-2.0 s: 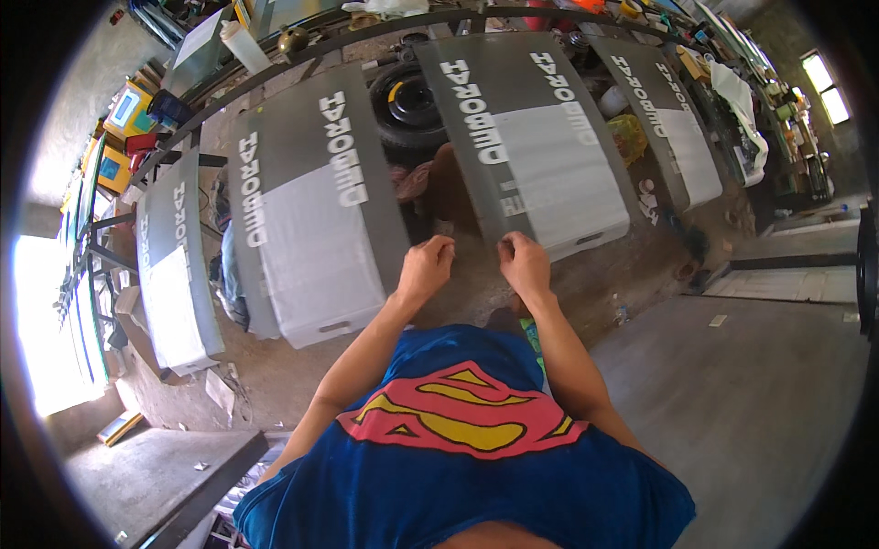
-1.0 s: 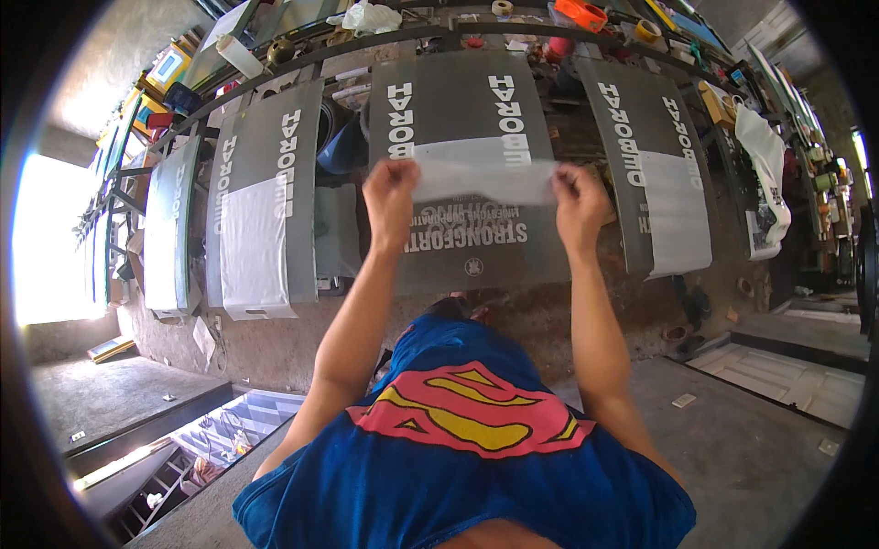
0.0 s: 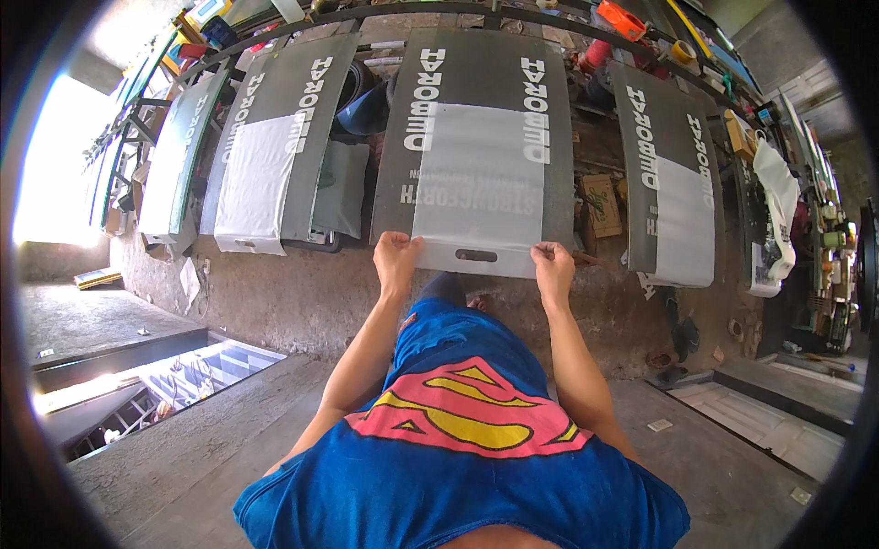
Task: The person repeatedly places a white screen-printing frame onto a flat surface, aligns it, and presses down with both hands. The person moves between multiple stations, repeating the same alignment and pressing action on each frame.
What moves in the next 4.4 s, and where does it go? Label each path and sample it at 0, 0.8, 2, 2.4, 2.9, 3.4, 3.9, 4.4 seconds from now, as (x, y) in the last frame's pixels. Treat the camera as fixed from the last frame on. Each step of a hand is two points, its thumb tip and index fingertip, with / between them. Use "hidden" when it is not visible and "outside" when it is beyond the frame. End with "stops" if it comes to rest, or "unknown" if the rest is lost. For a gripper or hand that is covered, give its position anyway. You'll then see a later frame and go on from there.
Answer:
left hand: (418, 239)/(404, 238) (416, 246)/(404, 244) (415, 248)/(403, 245) (415, 247)/(403, 244) (414, 245)/(404, 244) (412, 243)/(405, 244) (453, 253)/(454, 245) (471, 195)/(472, 155)
right hand: (535, 246)/(539, 246) (529, 257)/(539, 254) (528, 256)/(537, 255) (528, 255)/(538, 254) (527, 255)/(537, 253) (528, 252)/(539, 251) (493, 259)/(493, 248) (479, 189)/(486, 157)

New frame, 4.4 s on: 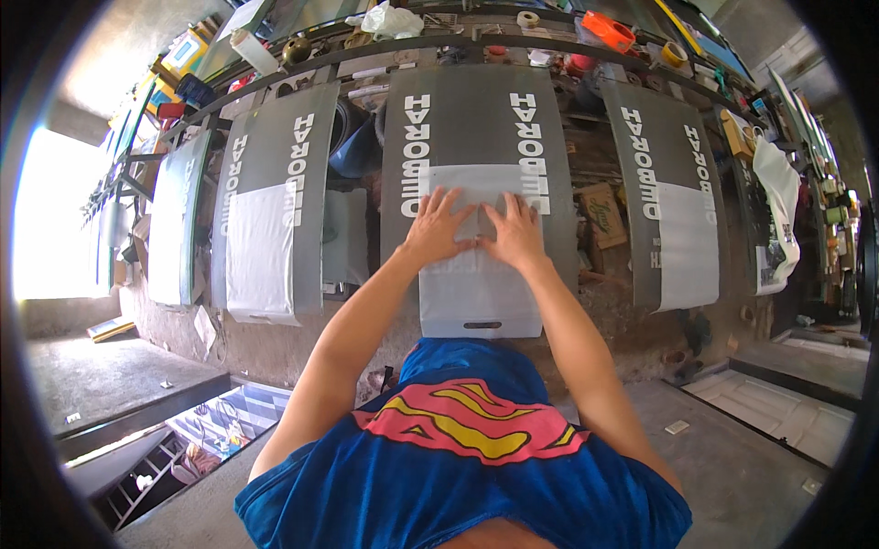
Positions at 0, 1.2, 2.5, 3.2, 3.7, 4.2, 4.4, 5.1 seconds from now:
white plastic bag with cut-out handle: (479, 253) (525, 249) stops
white plastic bag with cut-out handle: (688, 246) (693, 255) (689, 222) (688, 252) stops
left hand: (474, 249)/(471, 207) (628, 312)/(620, 304) (639, 256)/(626, 249) (630, 294)/(615, 292) stops
right hand: (481, 242)/(485, 207) (676, 305)/(677, 304) (702, 260)/(702, 258) (695, 288)/(695, 286) (692, 290)/(693, 288) stops

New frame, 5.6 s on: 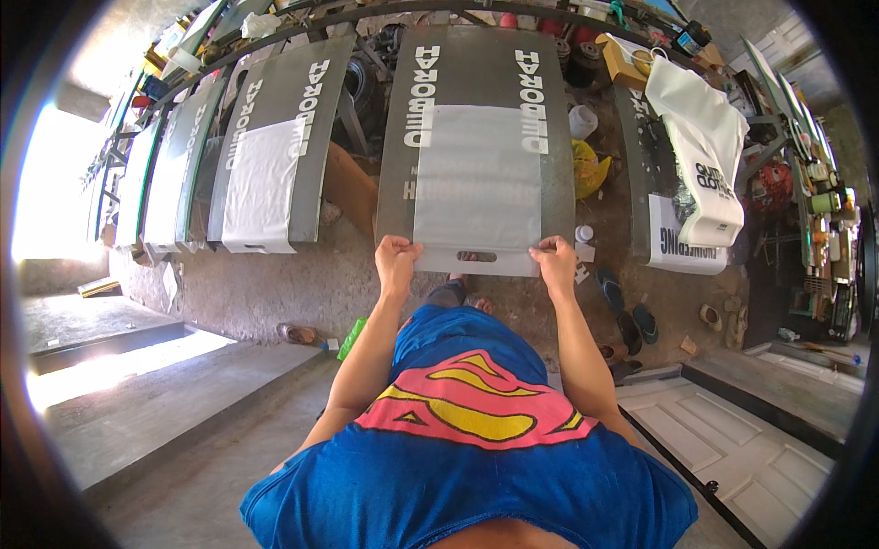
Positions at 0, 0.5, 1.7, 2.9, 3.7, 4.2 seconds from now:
white plastic bag with cut-out handle: (478, 189) (478, 183) (485, 169) (515, 164) stops
left hand: (419, 245)/(408, 242) (436, 246)/(435, 242) (491, 212)/(495, 174) (752, 277)/(761, 267) (780, 188)/(782, 175) (753, 117)/(751, 105)
right hand: (532, 249)/(541, 247) (516, 249)/(521, 245) (495, 224)/(498, 186) (755, 300)/(771, 290) (786, 193)/(792, 178) (759, 115)/(760, 101)

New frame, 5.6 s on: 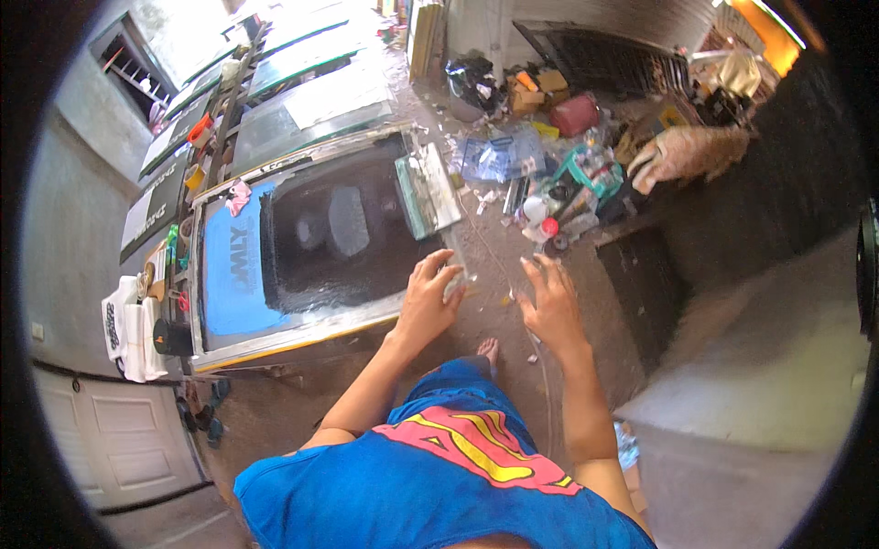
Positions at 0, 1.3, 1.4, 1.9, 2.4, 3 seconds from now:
metal-handled squeegee: (427, 192) (427, 192) (425, 201) (422, 209) (409, 208) (424, 200)
left hand: (461, 289)/(460, 269) (441, 237)/(428, 232) (439, 248)/(425, 239) (463, 255)/(447, 253) (448, 266)/(430, 267) (449, 284)/(440, 278)
right hand: (520, 296)/(525, 260) (454, 181)/(429, 180) (452, 191)/(422, 192) (422, 189)/(409, 199) (403, 179)/(394, 189) (431, 170)/(410, 183)

